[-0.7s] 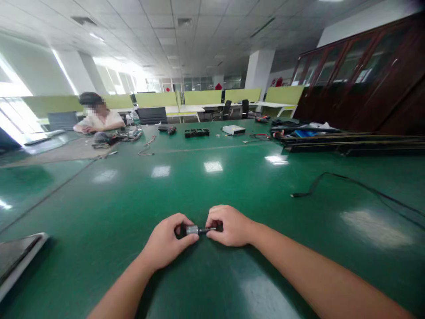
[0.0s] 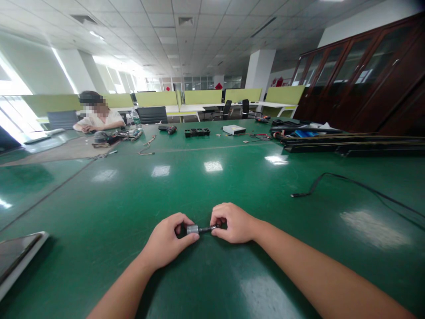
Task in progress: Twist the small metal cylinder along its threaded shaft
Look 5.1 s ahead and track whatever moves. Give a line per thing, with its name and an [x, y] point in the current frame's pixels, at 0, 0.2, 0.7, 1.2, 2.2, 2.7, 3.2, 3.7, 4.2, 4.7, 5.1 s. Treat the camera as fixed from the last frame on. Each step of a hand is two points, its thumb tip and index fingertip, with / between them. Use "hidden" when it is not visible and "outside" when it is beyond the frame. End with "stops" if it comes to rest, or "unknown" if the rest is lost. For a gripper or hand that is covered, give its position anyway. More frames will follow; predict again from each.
right hand: [214, 233]/[214, 231] [217, 232]/[216, 230] [216, 232]/[215, 230] [211, 236]/[202, 225] [206, 236]/[202, 232] [205, 235]/[200, 231] [205, 234]/[200, 231] [209, 234]/[205, 232] [206, 237]/[205, 232] [208, 236]/[208, 231] [212, 234]/[213, 231]

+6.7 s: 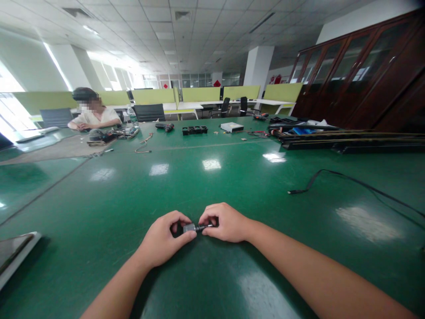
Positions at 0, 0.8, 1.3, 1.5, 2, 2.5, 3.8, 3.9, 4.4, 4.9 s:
right hand: [205, 233]/[201, 228] [202, 236]/[197, 231] [201, 234]/[197, 231] [203, 234]/[198, 231] [203, 235]/[200, 232] [205, 234]/[203, 232] [214, 227]/[214, 225] [213, 228]/[213, 226] [208, 231]/[197, 223] [207, 234]/[197, 224]

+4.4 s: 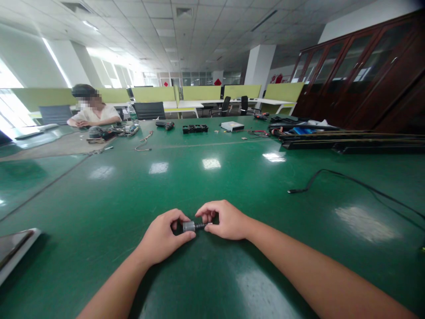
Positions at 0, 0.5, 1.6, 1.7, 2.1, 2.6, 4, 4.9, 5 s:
right hand: [207, 229]/[196, 221] [206, 232]/[196, 222] [203, 233]/[201, 229] [203, 233]/[201, 230] [204, 233]/[202, 230] [207, 231]/[205, 229] [210, 228]/[208, 226] [204, 231]/[198, 226] [204, 231]/[198, 227]

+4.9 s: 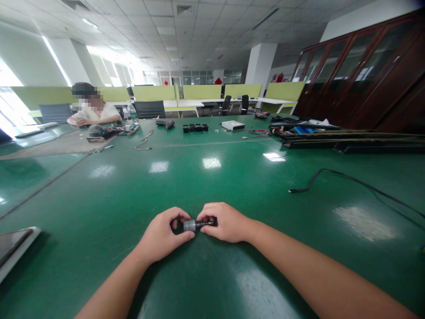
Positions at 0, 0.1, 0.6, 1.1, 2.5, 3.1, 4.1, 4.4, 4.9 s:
right hand: [204, 230]/[198, 226] [203, 230]/[198, 226] [202, 229]/[197, 226] [200, 230]/[195, 226] [206, 229]/[201, 228] [212, 226]/[210, 225] [211, 226]/[208, 223] [210, 229]/[193, 215] [205, 231]/[198, 222]

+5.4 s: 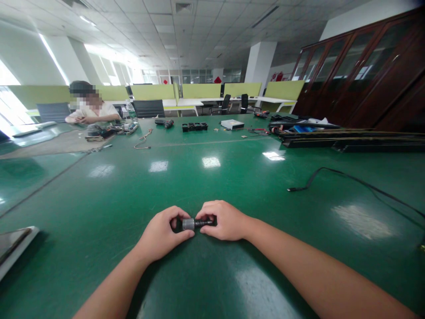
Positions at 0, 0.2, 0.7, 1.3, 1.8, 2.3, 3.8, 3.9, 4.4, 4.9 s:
right hand: [203, 231]/[198, 225] [201, 230]/[196, 226] [201, 230]/[197, 226] [203, 230]/[198, 227] [202, 232]/[200, 226] [203, 229]/[202, 226] [208, 230]/[191, 213] [208, 229]/[195, 218] [203, 228]/[198, 225] [200, 230]/[196, 226]

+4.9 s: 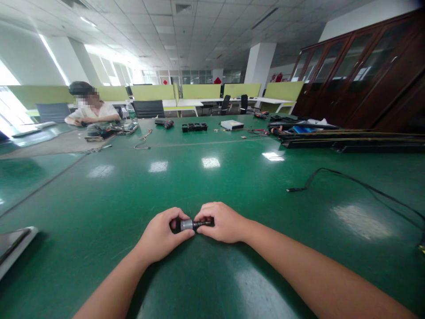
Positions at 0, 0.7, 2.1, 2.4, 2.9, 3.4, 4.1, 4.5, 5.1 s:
right hand: [200, 230]/[196, 226] [201, 230]/[196, 228] [203, 229]/[203, 226] [204, 229]/[204, 226] [205, 228]/[204, 226] [209, 226]/[209, 225] [211, 225]/[210, 223] [205, 228]/[192, 216] [205, 227]/[200, 226]

